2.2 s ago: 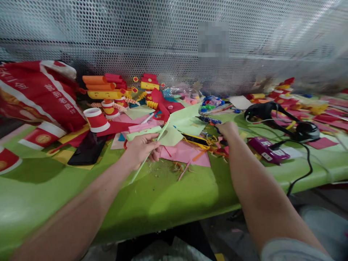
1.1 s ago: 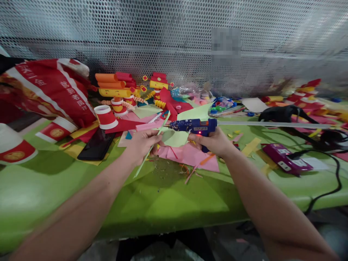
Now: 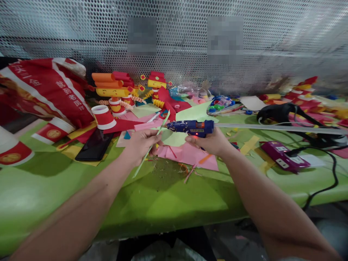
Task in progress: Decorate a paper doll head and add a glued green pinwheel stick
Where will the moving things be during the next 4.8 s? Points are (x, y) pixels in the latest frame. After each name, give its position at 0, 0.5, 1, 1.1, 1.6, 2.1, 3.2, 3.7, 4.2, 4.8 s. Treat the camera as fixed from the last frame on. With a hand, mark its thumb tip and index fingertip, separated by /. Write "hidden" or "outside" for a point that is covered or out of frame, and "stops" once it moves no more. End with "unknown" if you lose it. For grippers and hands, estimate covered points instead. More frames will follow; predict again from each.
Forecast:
blue hot glue gun: (195, 128) (197, 127) (198, 124) (199, 124) (202, 121) (213, 112) hidden (221, 125) stops
thin green paper stick: (152, 144) (152, 144) (152, 144) (153, 144) (153, 144) (154, 144) (165, 140) (167, 146) (166, 151) (167, 150)
left hand: (165, 136)/(164, 141) (166, 137)/(164, 141) (165, 137)/(163, 142) (165, 137)/(163, 142) (166, 138)/(164, 141) (164, 140)/(165, 140) (167, 144)/(167, 154) (172, 149)/(171, 159) (176, 149)/(176, 158) (174, 149)/(173, 160)
right hand: (183, 139)/(192, 141) (183, 138)/(194, 141) (185, 137)/(195, 136) (186, 135)/(194, 135) (189, 132)/(195, 131) (200, 119)/(206, 125) (201, 116)/(200, 122) (172, 140)/(176, 139) (175, 139)/(177, 139) (181, 130)/(185, 136)

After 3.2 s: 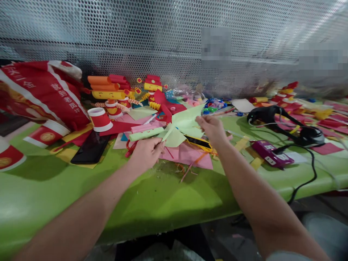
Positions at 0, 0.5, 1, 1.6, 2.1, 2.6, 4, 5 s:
thin green paper stick: (162, 141) (165, 147) (163, 152) (164, 150) (163, 147) (164, 150) (164, 154) (162, 153)
left hand: (164, 144)/(165, 154) (169, 149)/(169, 159) (173, 149)/(173, 159) (171, 149)/(170, 160) (170, 147)/(170, 158) (172, 149)/(172, 157) (176, 147)/(179, 151) (173, 149)/(174, 156)
right hand: (196, 118)/(195, 123) (169, 140)/(173, 140) (172, 140)/(173, 140) (177, 131)/(181, 137) (188, 128)/(179, 132) (187, 125)/(181, 131) (173, 139)/(173, 145) (178, 129)/(178, 137)

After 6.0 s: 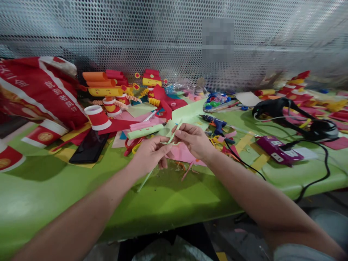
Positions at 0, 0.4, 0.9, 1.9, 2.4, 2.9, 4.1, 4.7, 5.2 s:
thin green paper stick: (160, 155) (149, 138) (142, 124) (158, 107) (169, 105) (154, 117) (155, 121) (155, 125) (151, 125)
green and pink paper doll head: (145, 129) (145, 129) (145, 129) (145, 129) (146, 127) hidden (162, 118) (164, 121) (165, 122)
left hand: (175, 146)/(173, 144) (152, 127)/(149, 127) (141, 120)/(136, 124) (133, 120)/(132, 119) (139, 132)/(133, 128) unknown
right hand: (176, 131)/(176, 134) (184, 118)/(184, 127) (171, 132)/(171, 137) (174, 128)/(173, 134) (180, 125)/(182, 124) (178, 128)/(179, 129) (185, 124)/(185, 128) (183, 127)/(183, 129) (181, 129)/(182, 131)

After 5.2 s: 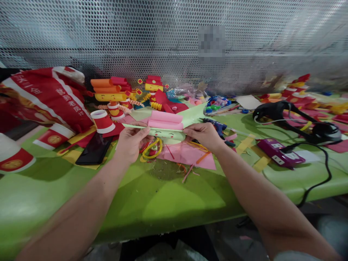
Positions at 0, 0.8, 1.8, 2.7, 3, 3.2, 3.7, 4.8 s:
thin green paper stick: (153, 128) (153, 128) (154, 126) (152, 128) (153, 128) (153, 129) (154, 125) (180, 127)
green and pink paper doll head: (166, 125) (165, 126) hidden (164, 125) (165, 126) (165, 126) (159, 121) (153, 117)
left hand: (151, 130)/(144, 128) (153, 130)/(151, 120) unknown
right hand: (182, 132)/(182, 134) (181, 132)/(182, 133) (182, 130)/(183, 133) (181, 133)/(183, 134) (182, 132)/(183, 133) (181, 132)/(184, 132) (188, 125)/(187, 124) (218, 123)/(221, 127)

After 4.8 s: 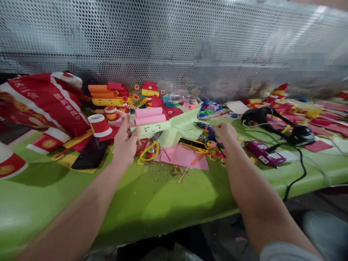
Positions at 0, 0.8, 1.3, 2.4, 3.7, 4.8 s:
blue hot glue gun: (209, 130) (213, 109) (192, 116) (175, 132) (180, 129) (178, 129)
right hand: (211, 126)/(214, 130) (213, 115)/(212, 120) (183, 132)/(184, 128) (170, 143)/(175, 146) (174, 139)/(182, 147) (172, 140)/(180, 146)

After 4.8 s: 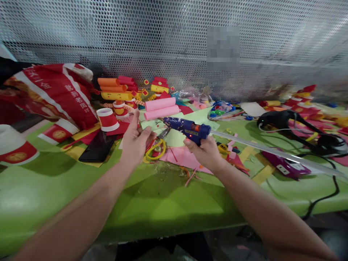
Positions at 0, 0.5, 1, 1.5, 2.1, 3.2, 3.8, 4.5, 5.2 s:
blue hot glue gun: (190, 128) (186, 131) (193, 126) (196, 125) (198, 123) (201, 120) (201, 119) (234, 114) (225, 133)
green and pink paper doll head: (161, 114) (163, 114) (161, 113) (159, 112) (158, 112) (156, 111) stops
left hand: (152, 127)/(137, 109) (156, 128)/(139, 109) (152, 127)/(138, 108) (151, 127)/(137, 107) (151, 126)/(137, 107) (149, 125)/(137, 106) (149, 126)/(136, 107) (148, 123)/(140, 111) (145, 122)/(138, 111)
right hand: (183, 139)/(190, 147) (180, 141)/(184, 145) (185, 137)/(188, 143) (187, 135)/(191, 142) (189, 134)/(189, 135) (192, 131)/(195, 135) (193, 130)/(197, 138) (228, 116)/(227, 120) (195, 134)/(196, 132)

